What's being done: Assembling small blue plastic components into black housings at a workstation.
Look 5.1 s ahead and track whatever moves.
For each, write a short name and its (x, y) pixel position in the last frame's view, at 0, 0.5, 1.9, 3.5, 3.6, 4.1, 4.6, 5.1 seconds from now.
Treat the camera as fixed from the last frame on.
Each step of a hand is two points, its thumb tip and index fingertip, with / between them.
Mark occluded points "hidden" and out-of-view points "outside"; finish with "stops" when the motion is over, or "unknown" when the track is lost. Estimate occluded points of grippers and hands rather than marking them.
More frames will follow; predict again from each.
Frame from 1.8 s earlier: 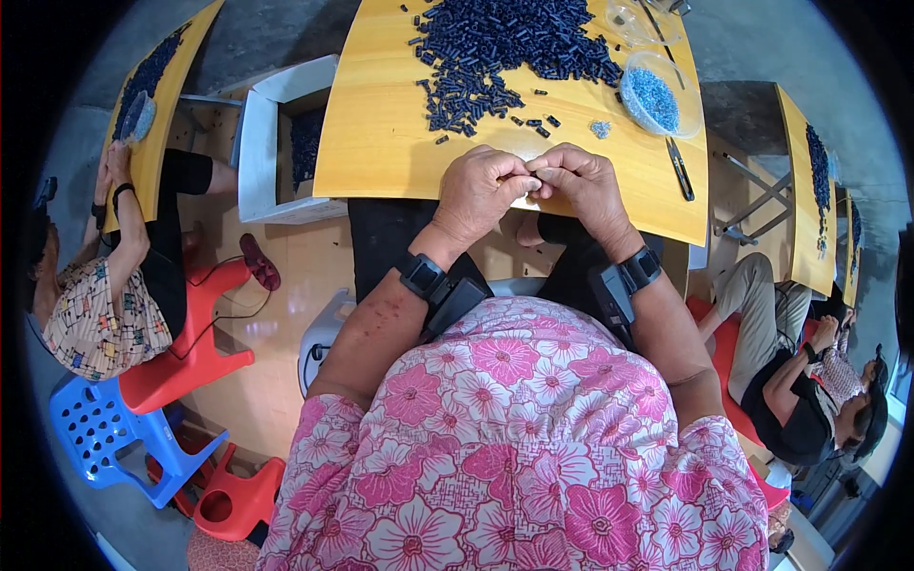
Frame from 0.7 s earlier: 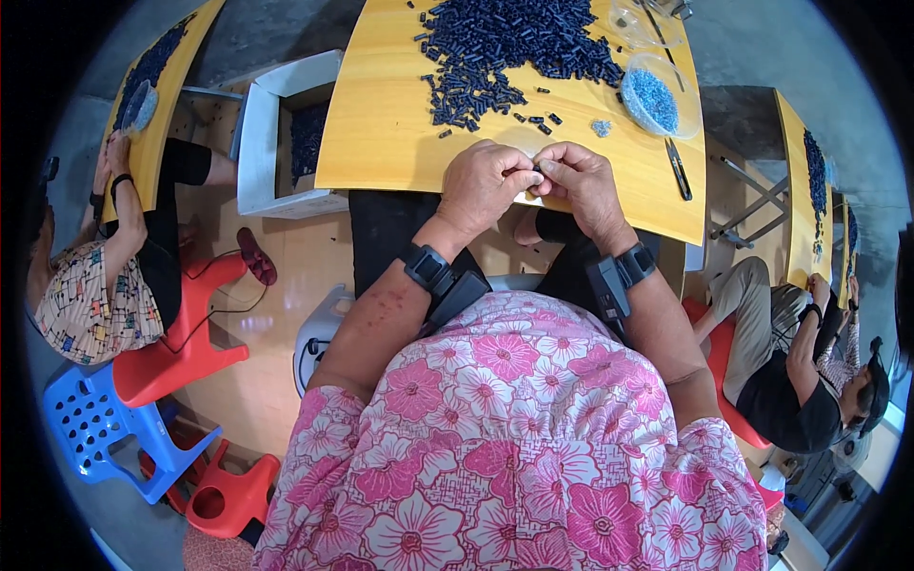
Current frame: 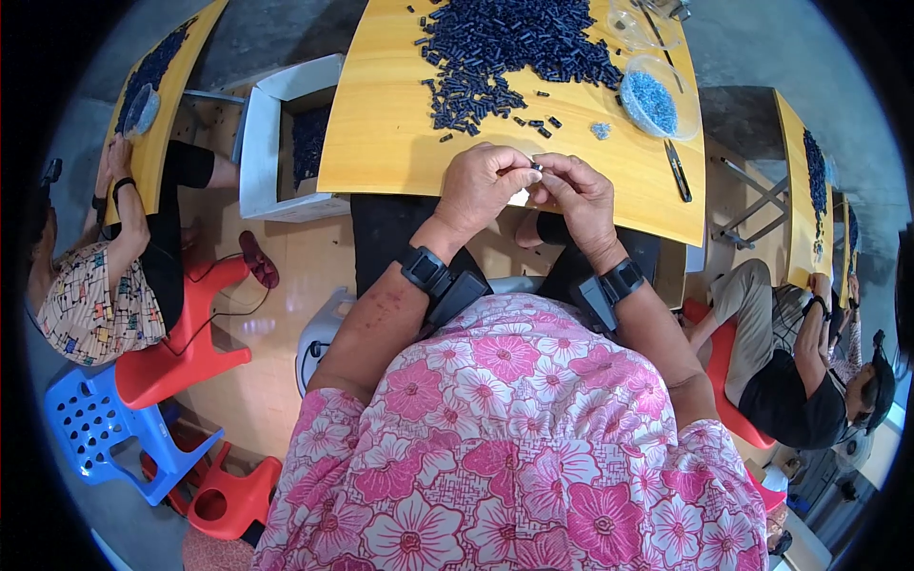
black housing with blue insert: (536, 167) hidden hidden (537, 170) (538, 169) (538, 168) (518, 145) (511, 141)
small black plastic piece: hidden hidden hidden (549, 178) (549, 177) (534, 182) (519, 188) hidden
left hand: (533, 175)/(529, 173) (533, 184)/(524, 182) (532, 185)/(525, 181) (534, 181)/(528, 174) (536, 179)/(530, 172) (535, 177)/(525, 173) (519, 152)/(513, 149) (511, 147)/(506, 147)
right hand: (544, 178)/(535, 161) (544, 184)/(537, 172) (544, 186)/(540, 177) (558, 188)/(559, 179) (555, 192)/(554, 181) (545, 187)/(545, 178) (538, 190)/(539, 172) (508, 189)/(504, 175)

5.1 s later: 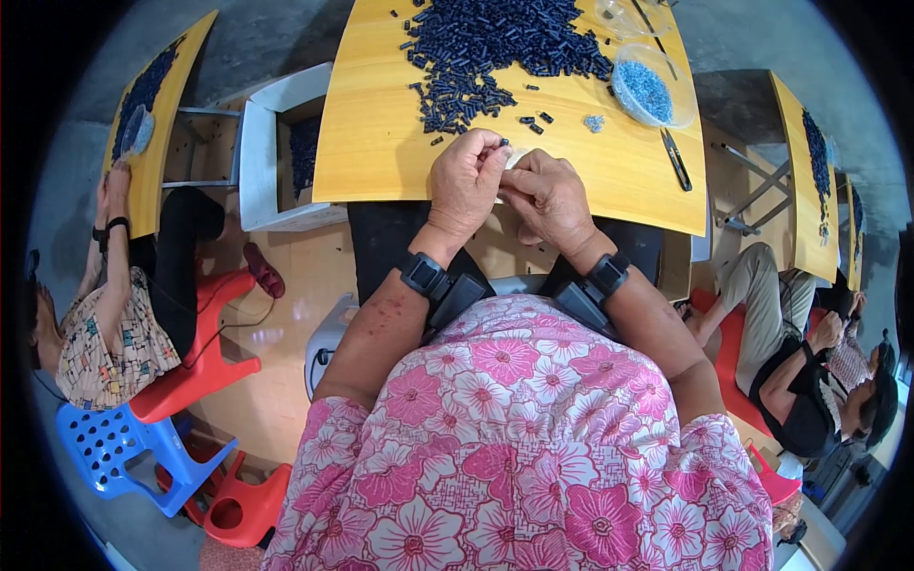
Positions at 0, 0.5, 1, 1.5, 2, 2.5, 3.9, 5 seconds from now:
black housing with blue insert: (504, 143) (484, 132) (493, 141) (515, 155) (525, 165) stops
left hand: (505, 149)/(499, 149) (488, 139)/(488, 139) (495, 147)/(494, 147) (514, 162)/(509, 160) (518, 174)/(516, 168) stops
right hand: (503, 192)/(499, 179) (493, 193)/(488, 180) (508, 186)/(508, 172) (539, 160)/(532, 147) (539, 151)/(527, 142) (536, 154)/(526, 146) (530, 162)/(525, 154) (536, 160)/(529, 147)

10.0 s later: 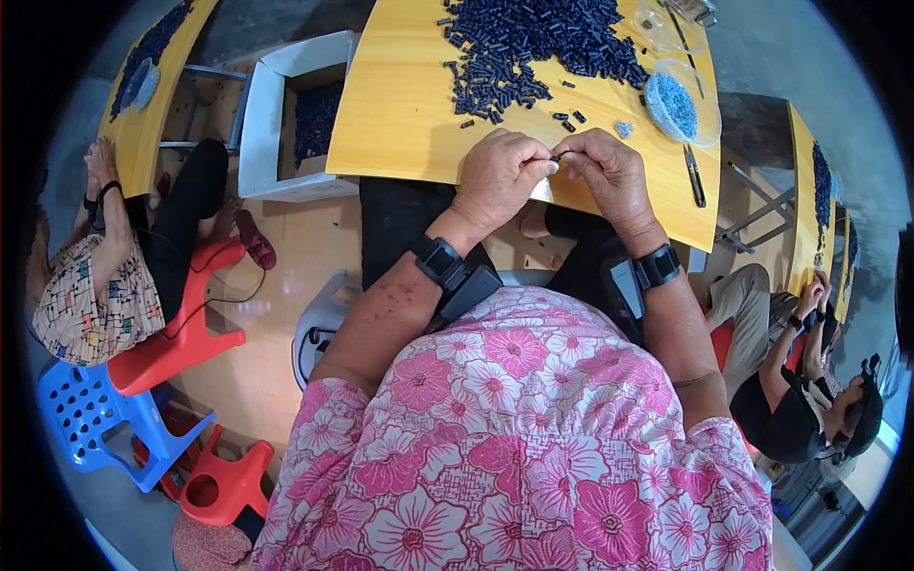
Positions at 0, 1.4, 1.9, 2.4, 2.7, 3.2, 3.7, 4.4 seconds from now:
black housing with blue insert: (554, 158) (551, 155) (546, 150) (550, 152) (544, 160) (545, 173) (543, 173) (548, 179)
small black plastic piece: hidden hidden hidden hidden (550, 154) (555, 169) stops
left hand: (550, 166)/(543, 163) (547, 163)/(539, 158) (543, 159)/(537, 156) (544, 160)/(541, 162) (540, 171)/(542, 168) (545, 184)/(545, 176) stops
right hand: (569, 162)/(560, 152) (559, 150)/(549, 148) (554, 149)/(545, 146) (559, 147)/(548, 139) (556, 158)/(544, 151) (562, 164)/(547, 161) (555, 174)/(543, 166) (569, 174)/(556, 162)

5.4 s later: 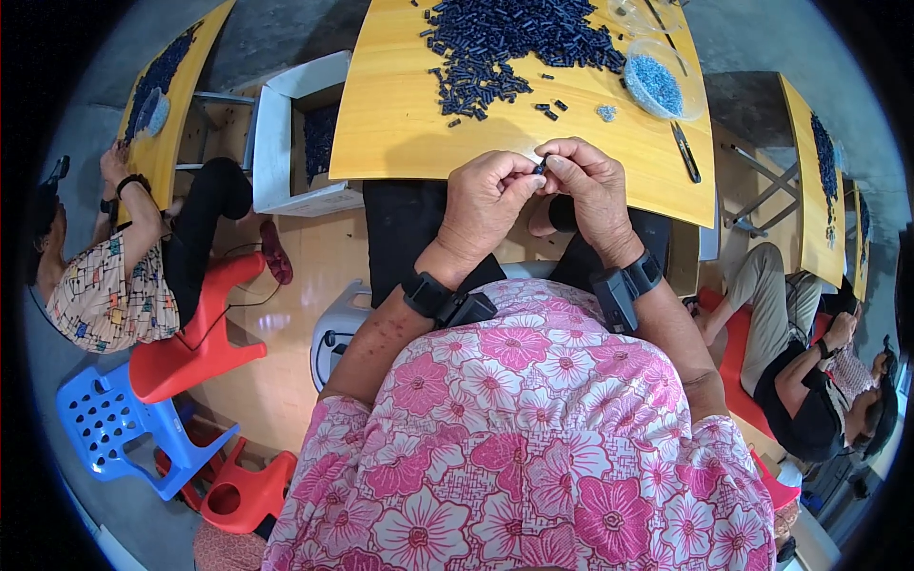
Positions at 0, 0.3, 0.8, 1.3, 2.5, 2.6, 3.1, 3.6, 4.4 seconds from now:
left hand: (533, 178)/(532, 173) (535, 178)/(534, 174) (534, 179)/(535, 175) (533, 175)/(538, 171) (516, 161)/(526, 167) stops

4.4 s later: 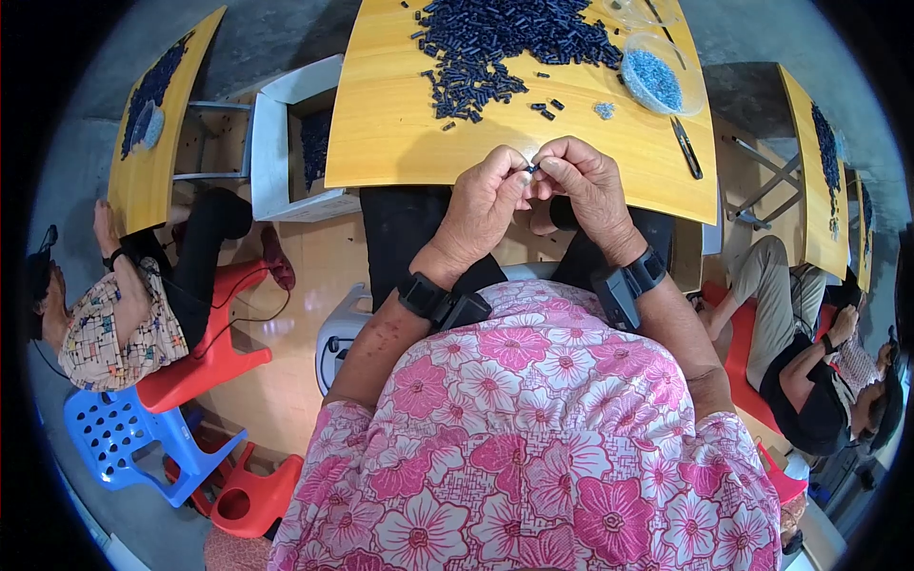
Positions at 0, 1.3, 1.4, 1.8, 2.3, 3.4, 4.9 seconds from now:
left hand: (521, 172)/(525, 179) (518, 177)/(521, 180) (516, 178)/(519, 182) (521, 179)/(524, 186) (527, 178)/(530, 176) (527, 183)/(528, 181) (522, 191)/(525, 191)
right hand: (546, 162)/(536, 166) (536, 170)/(534, 174) (534, 172)/(533, 176) (531, 172)/(532, 177) (540, 162)/(533, 164) (547, 168)/(537, 168) (533, 175)/(529, 182)

